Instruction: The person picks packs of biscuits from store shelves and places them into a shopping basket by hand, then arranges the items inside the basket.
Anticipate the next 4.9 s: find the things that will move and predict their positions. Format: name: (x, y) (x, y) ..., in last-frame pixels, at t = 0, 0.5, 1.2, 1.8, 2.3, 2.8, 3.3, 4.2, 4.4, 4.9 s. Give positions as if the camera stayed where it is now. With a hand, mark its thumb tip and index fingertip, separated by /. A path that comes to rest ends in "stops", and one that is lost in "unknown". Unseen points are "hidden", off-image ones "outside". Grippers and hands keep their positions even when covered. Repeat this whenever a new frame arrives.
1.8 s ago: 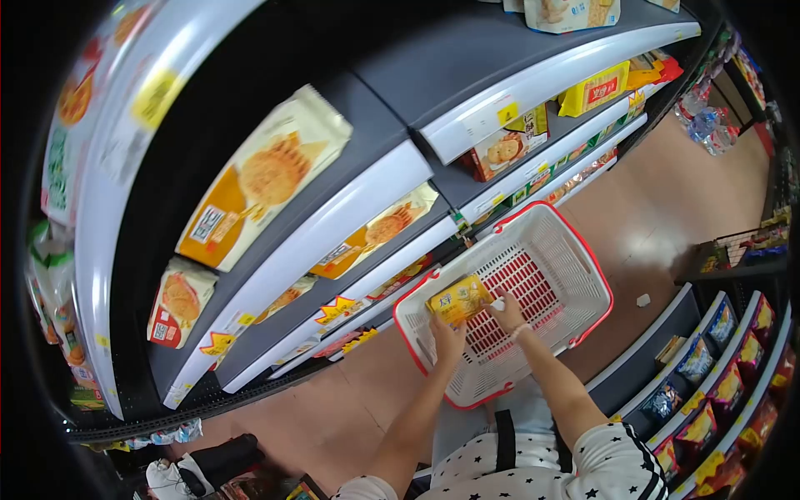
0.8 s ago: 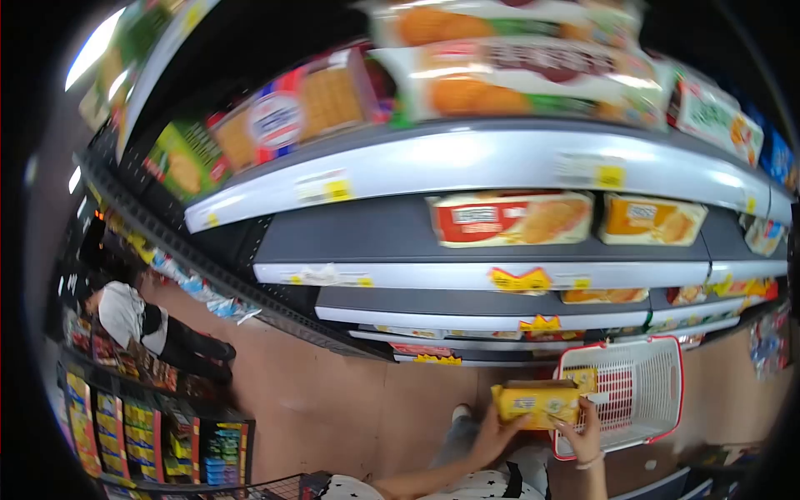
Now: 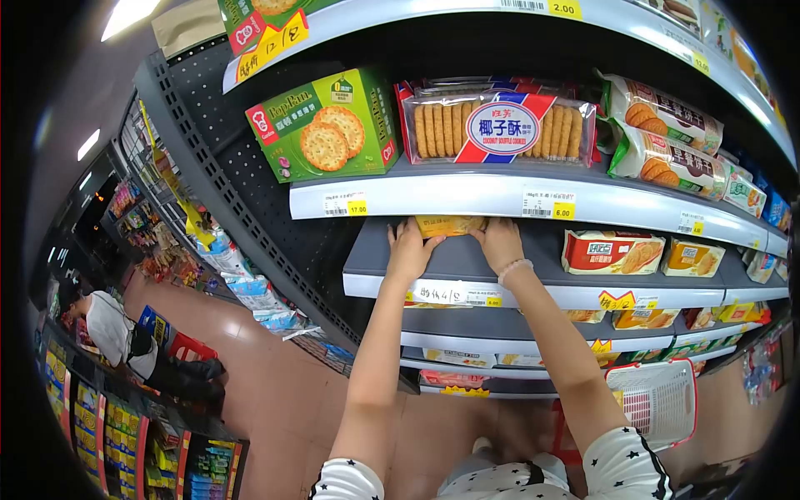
yellow cracker pack: (448, 225) (451, 224) (469, 218) stops
yellow cracker pack: (616, 400) (616, 400) (616, 400) (611, 401) (654, 397) (531, 340) (447, 243) stops
left hand: (443, 236)/(416, 214) (445, 237)/(409, 210) (575, 376)/(570, 359) (617, 413)/(606, 412) (640, 407)/(622, 395) (517, 354)/(499, 332) (429, 256)/(409, 242) (401, 324)/(379, 309) (402, 300)/(391, 288) (428, 360)/(400, 340)
right hand: (469, 231)/(490, 215) (490, 228)/(507, 207) (620, 414)/(627, 416) (613, 407)/(616, 414) (659, 405)/(660, 406) (567, 361)/(582, 327) (466, 263)/(492, 254) (475, 338)/(484, 324) (474, 317)/(478, 307) (490, 351)/(501, 333)

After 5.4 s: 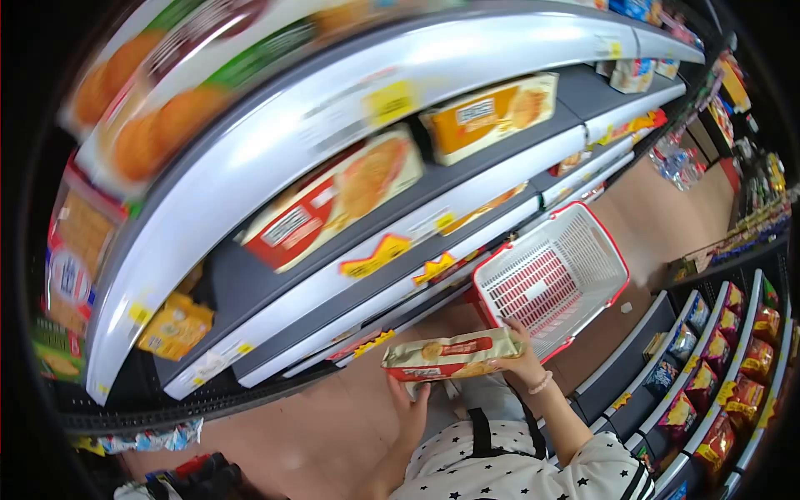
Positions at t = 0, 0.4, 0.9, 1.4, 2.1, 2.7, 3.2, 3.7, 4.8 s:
red and cream biscuit pack: (452, 355) (542, 289) (515, 279) (516, 278) (517, 282) (517, 282) (517, 282) hidden hidden
orange and cream biscuit pack: hidden hidden hidden hidden (368, 267) (431, 373) (469, 367) (535, 286) (518, 274)
left hand: (429, 385)/(393, 365) (503, 325)/(492, 309) (503, 321)/(495, 309) (390, 301)/(354, 302) (352, 289)/(336, 279) (415, 410)/(401, 397) (422, 405)/(422, 389) (467, 370)/(472, 360) (470, 225)/(438, 220)
right hand: (491, 356)/(499, 330) (572, 279)/(571, 279) (531, 263)/(538, 261) (536, 280)/(550, 268) (497, 313)/(498, 296) (451, 381)/(434, 358) (490, 368)/(484, 352) (551, 287)/(549, 288) (539, 191)/(542, 177)

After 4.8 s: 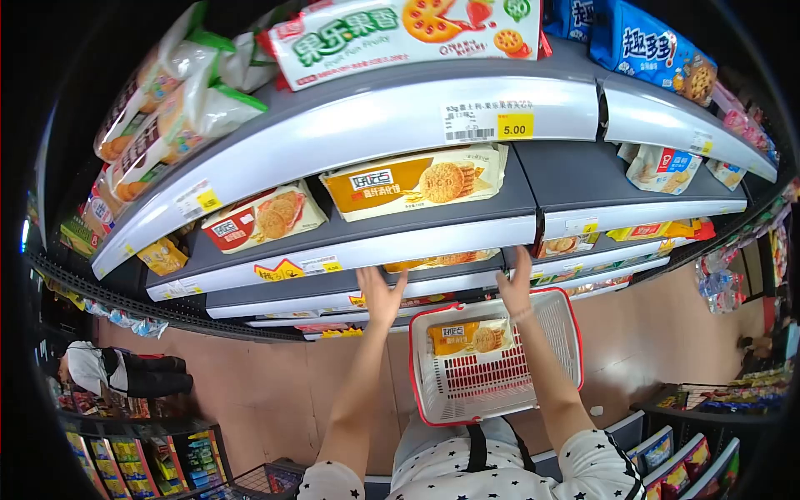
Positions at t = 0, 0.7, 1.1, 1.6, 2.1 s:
orange and cream biscuit pack: (441, 261) (442, 373) (472, 358) (482, 332) (517, 335)
left hand: (404, 274)/(374, 258) (414, 382)/(392, 355) (447, 362)/(435, 346) (463, 351)/(440, 339) (557, 251)/(536, 226)
right hand: (498, 268)/(507, 255) (483, 383)/(487, 370) (507, 358)/(508, 353) (511, 336)/(519, 323) (597, 241)/(612, 223)

